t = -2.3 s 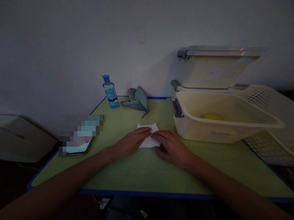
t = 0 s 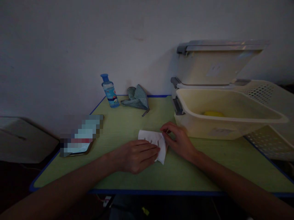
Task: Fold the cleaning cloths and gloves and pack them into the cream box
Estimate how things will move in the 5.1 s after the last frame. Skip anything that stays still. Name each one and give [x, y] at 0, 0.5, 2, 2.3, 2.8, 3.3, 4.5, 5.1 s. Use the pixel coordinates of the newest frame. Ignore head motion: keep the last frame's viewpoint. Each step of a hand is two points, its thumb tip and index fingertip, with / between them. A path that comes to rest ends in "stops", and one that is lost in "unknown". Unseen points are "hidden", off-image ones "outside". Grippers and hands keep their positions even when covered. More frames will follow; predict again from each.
white gloves: [153, 145] [153, 140] [153, 136] [153, 136] [154, 137] [155, 136] [154, 139] [153, 139]
left hand: [155, 159]/[157, 156] [154, 152]/[158, 149] [153, 144]/[156, 140] [152, 146]/[156, 142] [154, 141]/[157, 131] [153, 141]/[156, 128] unknown
right hand: [164, 132]/[161, 133] [166, 141]/[164, 145] [154, 144]/[151, 147] [156, 147]/[155, 151] [157, 152]/[156, 154] [157, 153]/[154, 154] [163, 132]/[158, 123] [163, 133]/[157, 132]

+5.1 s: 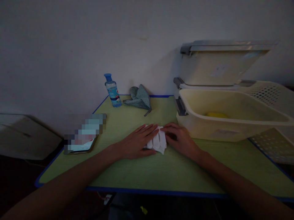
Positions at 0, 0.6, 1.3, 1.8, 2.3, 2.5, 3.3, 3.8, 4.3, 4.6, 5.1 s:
left hand: [156, 153]/[161, 130] [149, 154]/[156, 129] [151, 151]/[160, 145] [152, 151]/[159, 145] [152, 151]/[158, 145] [152, 150]/[158, 144] [151, 148]/[156, 145] [152, 147]/[156, 145] [150, 148]/[154, 147] [151, 153]/[157, 150] [156, 150]/[155, 151]
right hand: [165, 134]/[159, 132] [166, 145]/[161, 145] [164, 148]/[159, 150] [161, 147]/[157, 149] [164, 148]/[161, 152] [163, 147]/[161, 151] [163, 148]/[155, 145] [162, 148]/[156, 147] [162, 151]/[157, 152] [163, 152]/[158, 152] [163, 150]/[162, 154]

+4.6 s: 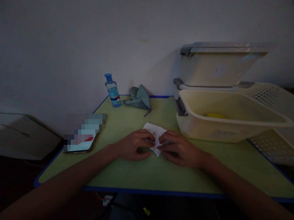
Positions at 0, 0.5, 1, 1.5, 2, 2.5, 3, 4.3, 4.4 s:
left hand: [151, 153]/[156, 150] [156, 150]/[155, 151] [152, 152]/[156, 148] [151, 153]/[156, 146] [148, 137]/[153, 137] [158, 146]/[158, 130] [142, 127]/[146, 127] [146, 143]/[148, 144] [146, 144]/[148, 144]
right hand: [163, 152]/[158, 152] [163, 151]/[161, 155] [163, 152]/[162, 156] [164, 152]/[163, 155] [163, 142]/[162, 145] [157, 144]/[153, 130] [160, 143]/[155, 135] [157, 149]/[152, 147] [157, 149]/[152, 147]

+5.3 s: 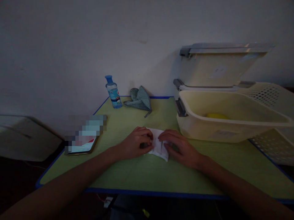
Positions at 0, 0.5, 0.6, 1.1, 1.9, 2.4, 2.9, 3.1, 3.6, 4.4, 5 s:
left hand: [153, 146]/[149, 148] [153, 146]/[150, 147] [153, 146]/[150, 147] [153, 146]/[150, 148] [153, 148]/[152, 149] [154, 148]/[156, 151] [154, 149]/[157, 150] [154, 149]/[156, 150] [154, 150]/[156, 151] [154, 149]/[158, 151] [152, 149]/[156, 143]
right hand: [164, 145]/[158, 143] [170, 144]/[162, 149] [170, 145]/[162, 151] [170, 147]/[165, 152] [174, 149]/[167, 157] [171, 148]/[165, 155] [171, 148]/[165, 155] [171, 150]/[163, 157] [170, 152]/[162, 158] [169, 149]/[161, 153] [165, 162]/[161, 155]

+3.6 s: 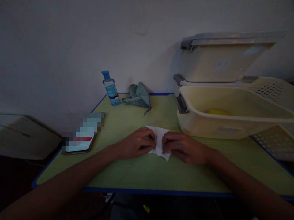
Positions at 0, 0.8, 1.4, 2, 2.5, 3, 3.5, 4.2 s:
white gloves: [158, 141] [158, 142] [157, 142] [160, 138] [160, 137] [159, 138] [158, 137] [158, 135]
left hand: [154, 148]/[156, 149] [154, 147]/[158, 149] [152, 147]/[156, 140] [153, 154]/[159, 140] [154, 158]/[160, 141] [156, 158]/[159, 142] [155, 155]/[160, 142] [152, 148]/[159, 142]
right hand: [170, 150]/[162, 156] [169, 146]/[161, 151] [166, 160]/[161, 152] [176, 144]/[163, 140] [175, 145]/[165, 141] [176, 144]/[167, 145] [166, 157]/[160, 148] [165, 146]/[159, 145]

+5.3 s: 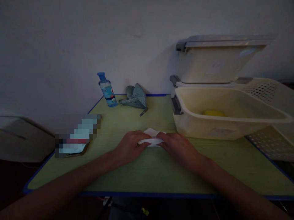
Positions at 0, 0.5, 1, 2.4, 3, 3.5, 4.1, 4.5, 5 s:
white gloves: [152, 137] [153, 136] [154, 136] [159, 139] [160, 139] [161, 137] [163, 147] [162, 147] [160, 137]
left hand: [149, 140]/[153, 141] [150, 132]/[146, 135] [151, 127]/[149, 126] [152, 137]/[159, 135] [159, 146]/[163, 133] [158, 143]/[160, 142] [166, 157]/[164, 151] [166, 158]/[165, 153] [166, 145]/[164, 141]
right hand: [160, 142]/[156, 141] [160, 134]/[160, 135] [162, 130]/[159, 132] [167, 131]/[161, 135] [164, 142]/[159, 139] [163, 134]/[161, 129] [165, 133]/[165, 136] [167, 129]/[168, 135] [157, 144]/[149, 131]

